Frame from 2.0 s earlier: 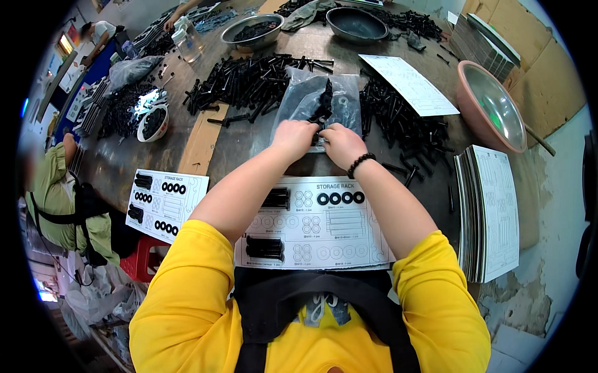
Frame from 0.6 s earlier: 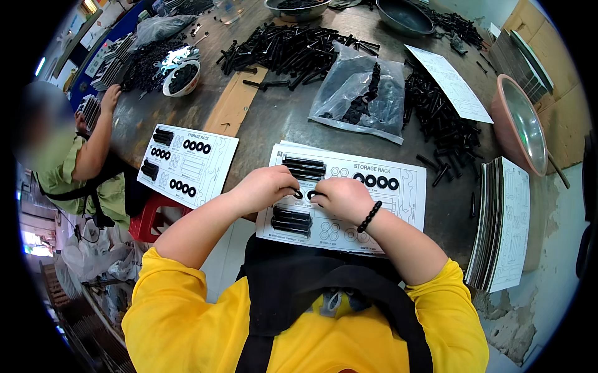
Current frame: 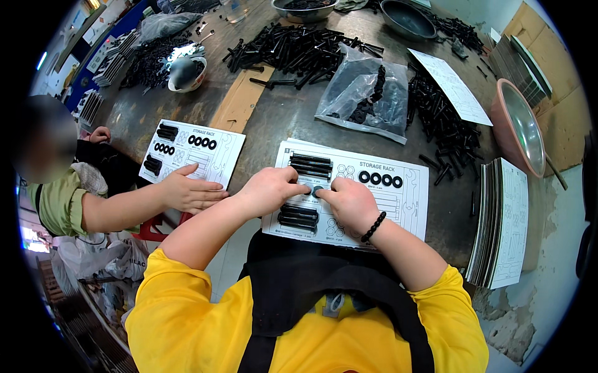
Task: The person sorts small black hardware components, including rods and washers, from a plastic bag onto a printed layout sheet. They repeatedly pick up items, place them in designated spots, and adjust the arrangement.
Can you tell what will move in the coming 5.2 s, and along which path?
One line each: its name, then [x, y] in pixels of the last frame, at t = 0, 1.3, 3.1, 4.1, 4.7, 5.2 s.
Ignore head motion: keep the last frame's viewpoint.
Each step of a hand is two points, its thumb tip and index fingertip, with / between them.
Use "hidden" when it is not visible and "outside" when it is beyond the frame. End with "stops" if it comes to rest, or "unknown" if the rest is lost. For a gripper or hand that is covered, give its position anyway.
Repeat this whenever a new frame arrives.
black washer: hidden hidden [386, 178] [374, 233] stops
left hand: [284, 194]/[303, 189] [345, 127]/[354, 123] [346, 117]/[345, 112] [349, 236]/[364, 232] [334, 233]/[348, 229] [262, 224]/[258, 212]
right hand: [330, 200]/[325, 195] [366, 122]/[366, 118] [388, 173]/[390, 169] [396, 241]/[390, 235] [423, 218]/[420, 208] [421, 222]/[420, 207]

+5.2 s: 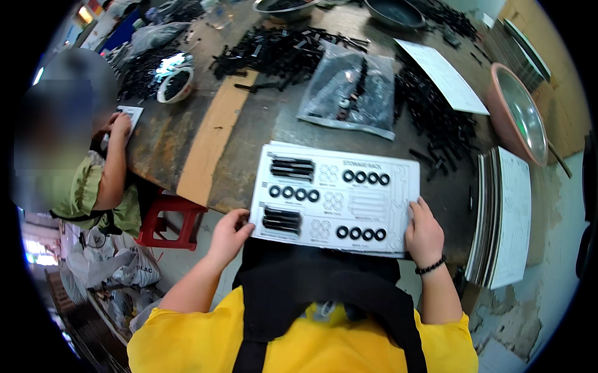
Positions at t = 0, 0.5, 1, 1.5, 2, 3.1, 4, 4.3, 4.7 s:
printed storage rack layout sheet: [335, 200] [331, 198] [245, 186] [205, 177] [184, 167] [176, 165] stops
black washer: hidden hidden hidden hidden hidden hidden [321, 85] [317, 92] [360, 170]
left hand: [252, 227]/[248, 215] [248, 223]/[248, 214] [168, 203]/[172, 197] [175, 197]/[180, 182] [156, 188]/[155, 182] [340, 105]/[348, 94] [323, 89]/[320, 87] [318, 98]/[315, 96] [357, 171]/[354, 165]
right hand: [414, 220]/[413, 205] [424, 211]/[419, 200] [315, 197]/[305, 189] [245, 183]/[241, 178] [311, 160]/[306, 155] [357, 108]/[358, 105] [337, 104]/[333, 99] [332, 110]/[335, 106] [376, 170]/[375, 165]

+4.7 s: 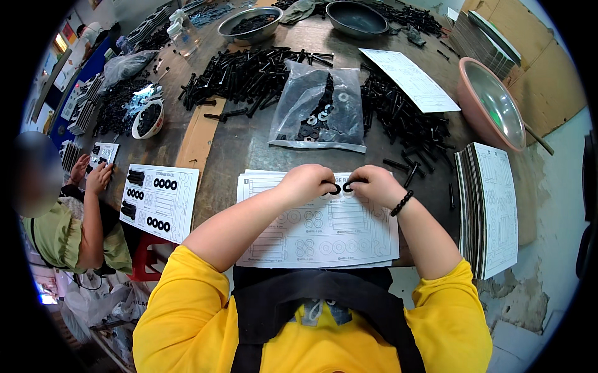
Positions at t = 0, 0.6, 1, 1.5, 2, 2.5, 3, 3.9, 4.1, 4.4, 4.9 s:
bunch of long black bolts: hidden hidden hidden hidden hidden hidden hidden [252, 132] [292, 175] [292, 180] [269, 191]
left hand: [332, 188]/[328, 183] [322, 198]/[332, 191] [308, 197]/[322, 189] [308, 199]/[322, 191] [223, 126]/[226, 116] [246, 99]/[241, 97] [241, 108]/[236, 103] [257, 147]/[256, 145] [291, 183]/[290, 172] [282, 187]/[277, 177] [261, 194]/[263, 182]
right hand: [352, 185]/[349, 179] [359, 196]/[350, 190] [369, 195]/[363, 190] [370, 197]/[363, 192] [361, 213]/[353, 208] [365, 217]/[360, 214] [367, 215]/[362, 213] [328, 194]/[320, 185] [299, 168]/[293, 161] [307, 175]/[307, 178] [275, 189]/[278, 183]

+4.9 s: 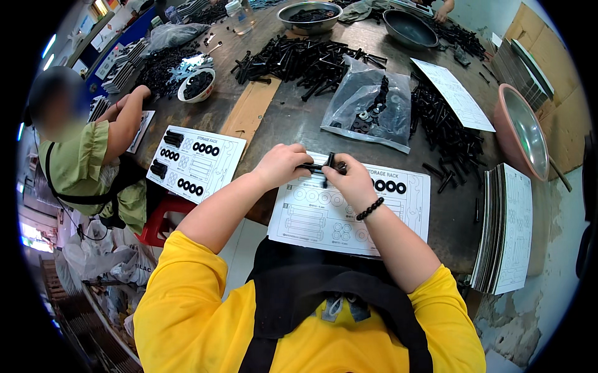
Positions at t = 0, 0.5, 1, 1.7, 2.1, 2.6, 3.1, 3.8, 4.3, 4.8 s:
bunch of short black bolts: hidden hidden hidden hidden hidden [435, 180] [457, 197] [460, 196] [304, 220] [304, 220]
left hand: [305, 174]/[308, 163] [304, 180]/[311, 161] [305, 183]/[316, 161] [310, 184]/[319, 164] [332, 169]/[337, 145] [427, 176]/[428, 171] [446, 162]/[448, 155] [361, 167]/[372, 157] [290, 234]/[294, 216] [294, 233]/[302, 210]
right hand: [323, 171]/[326, 166] [326, 177]/[332, 173] [327, 178]/[328, 168] [399, 178]/[382, 163] [460, 192]/[465, 189] [438, 189]/[447, 185] [459, 194]/[456, 198] [459, 196]/[455, 197] [328, 228]/[331, 223] [310, 239]/[311, 235]

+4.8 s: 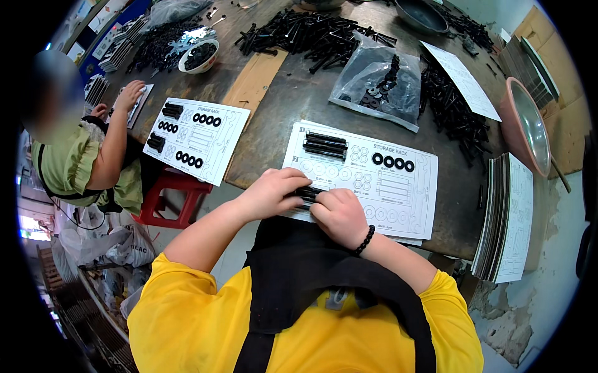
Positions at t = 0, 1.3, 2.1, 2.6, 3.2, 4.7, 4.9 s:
left hand: [298, 208]/[308, 184] [302, 210]/[311, 183] [295, 188]/[290, 186] [293, 181]/[288, 180] [361, 103]/[365, 98] [309, 168]/[308, 158] [313, 178]/[310, 170]
right hand: [316, 215]/[317, 211] [328, 214]/[327, 204] [332, 216]/[331, 212] [330, 215]/[331, 214] [380, 103]/[380, 102] [366, 108]/[369, 102] [366, 103]/[372, 98]

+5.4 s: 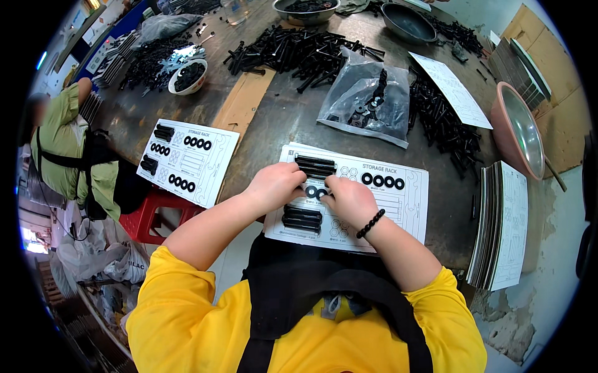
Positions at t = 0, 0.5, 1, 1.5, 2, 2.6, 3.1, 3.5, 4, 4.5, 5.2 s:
black washer: hidden hidden hidden hidden hidden hidden [370, 125] [372, 232] stops
black washer: hidden hidden hidden hidden hidden hidden [396, 173] [383, 233] stops
left hand: [300, 194]/[300, 183] [300, 197]/[321, 195] [283, 187]/[296, 185] [284, 183]/[298, 177] [355, 122]/[361, 118] [359, 107]/[356, 107] [362, 125]/[368, 118] [364, 232]/[363, 225] [352, 239]/[367, 234] [336, 236]/[352, 232] [266, 223]/[262, 211]
right hand: [325, 198]/[332, 192] [345, 207]/[339, 199] [351, 202]/[343, 194] [364, 183]/[358, 177] [370, 116]/[372, 117] [381, 114]/[378, 109] [397, 173]/[395, 169] [383, 235]/[383, 228] [401, 238]/[398, 232] [415, 229]/[411, 223] [438, 216]/[432, 207]

